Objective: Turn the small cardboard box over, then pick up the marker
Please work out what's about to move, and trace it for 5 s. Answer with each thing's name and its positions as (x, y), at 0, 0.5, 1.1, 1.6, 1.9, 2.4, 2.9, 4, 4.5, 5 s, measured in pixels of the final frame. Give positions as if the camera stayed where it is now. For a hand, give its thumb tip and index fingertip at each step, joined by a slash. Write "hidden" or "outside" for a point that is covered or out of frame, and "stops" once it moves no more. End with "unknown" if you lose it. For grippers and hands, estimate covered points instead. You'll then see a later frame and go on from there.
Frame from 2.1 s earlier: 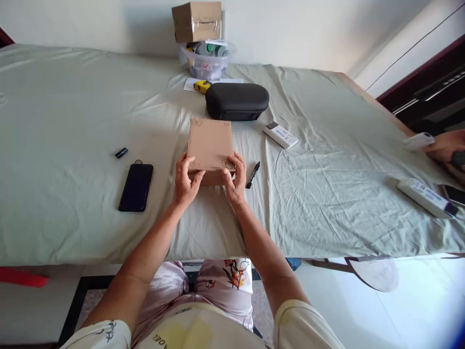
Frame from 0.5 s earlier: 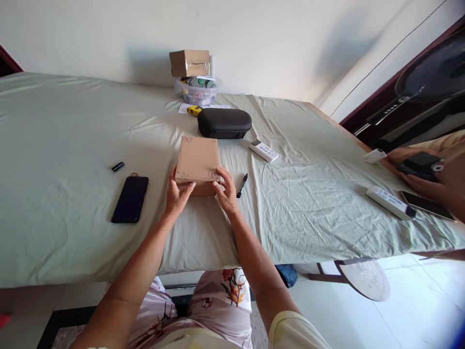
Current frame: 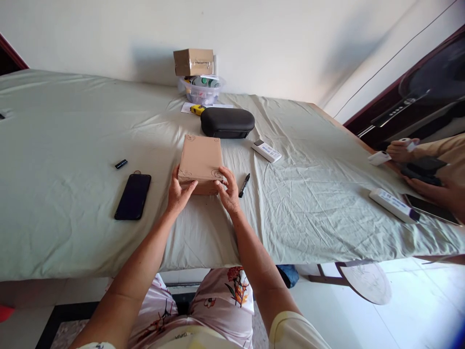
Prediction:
right hand: (215, 182)/(217, 168) (216, 180)/(216, 170) (218, 181)/(218, 169) (217, 181)/(218, 170) (212, 182)/(218, 170) (216, 181)/(218, 169) (218, 181)/(218, 169) (219, 181)/(218, 169) (205, 185)/(219, 171) (217, 181)/(219, 170)

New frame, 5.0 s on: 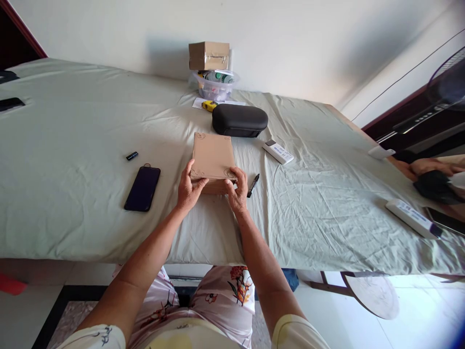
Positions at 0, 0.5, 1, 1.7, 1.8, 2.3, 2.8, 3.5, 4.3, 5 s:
small brown cardboard box: (213, 162) (214, 161) (213, 162) (212, 161) (213, 162) (213, 161) (212, 160) (209, 161) (224, 165) (214, 163)
left hand: (207, 178)/(193, 159) (203, 177)/(192, 158) (203, 177)/(191, 158) (204, 177)/(192, 158) (204, 177)/(192, 158) (198, 175)/(192, 158) (208, 179)/(190, 158) (186, 170)/(182, 156) (207, 181)/(207, 170) (189, 170)/(186, 158)
right hand: (227, 180)/(229, 169) (234, 178)/(228, 168) (229, 178)/(229, 167) (228, 179)/(228, 167) (228, 179)/(228, 167) (230, 178)/(228, 167) (217, 179)/(227, 168) (212, 186)/(210, 175) (241, 172)/(240, 169) (246, 170)/(243, 177)

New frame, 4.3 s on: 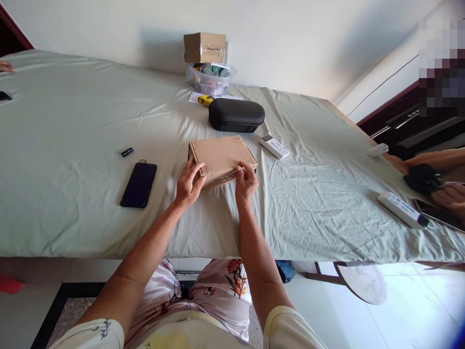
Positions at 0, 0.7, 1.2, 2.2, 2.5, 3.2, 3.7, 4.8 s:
small brown cardboard box: (221, 160) (210, 158) (204, 156) (213, 155) (210, 155) (215, 158) (210, 156) (209, 154)
left hand: (205, 176)/(204, 165) (186, 166)/(183, 153) (175, 162)/(173, 153) (186, 164)/(178, 155) (188, 168)/(173, 150) (211, 178)/(179, 157) (195, 171)/(172, 152) (189, 174)/(180, 168)
right hand: (238, 166)/(237, 164) (243, 165)/(240, 171) (223, 170)/(229, 168) (242, 167)/(241, 173) (238, 170)/(241, 177) (213, 175)/(242, 165) (240, 171)/(238, 170) (228, 177)/(230, 173)

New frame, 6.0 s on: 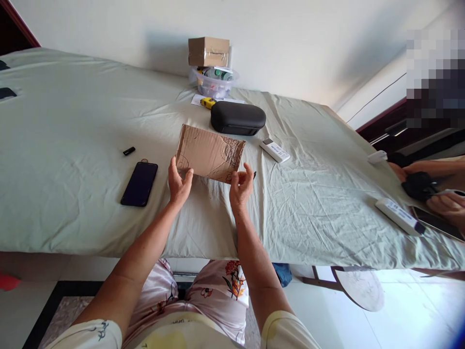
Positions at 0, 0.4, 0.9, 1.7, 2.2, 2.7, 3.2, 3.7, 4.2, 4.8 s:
small brown cardboard box: (209, 154) (207, 153) (207, 148) (212, 150) (214, 152) (221, 158) (223, 161) (220, 160) (219, 158) (208, 155)
left hand: (192, 168)/(174, 155) (177, 166)/(170, 153) (176, 166)/(174, 154) (191, 169)/(176, 149) (204, 174)/(185, 160) (212, 183)/(192, 159) (213, 185)/(194, 159) (210, 182)/(191, 158) (210, 179)/(193, 158) (202, 174)/(187, 156)
right hand: (236, 171)/(242, 162) (230, 173)/(245, 159) (234, 170)/(243, 165) (217, 181)/(222, 179) (212, 181)/(221, 181) (234, 181)/(250, 155) (244, 177)/(241, 161) (241, 174)/(229, 163) (239, 172)/(229, 163) (245, 178)/(247, 172)

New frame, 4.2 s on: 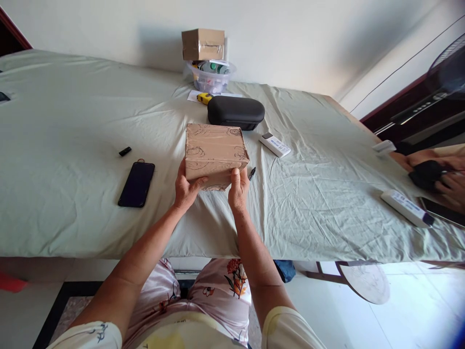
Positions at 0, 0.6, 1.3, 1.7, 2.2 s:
small brown cardboard box: (216, 155) (205, 153) stops
black marker: (251, 174) (250, 175) (239, 165) (251, 183) (236, 190)
left hand: (207, 177)/(190, 156) (200, 172)/(183, 154) (199, 172)/(181, 153) stops
right hand: (236, 168)/(227, 160) (244, 175)/(247, 169) (240, 166)/(241, 157) (242, 184)/(243, 172) (226, 185)/(223, 178)

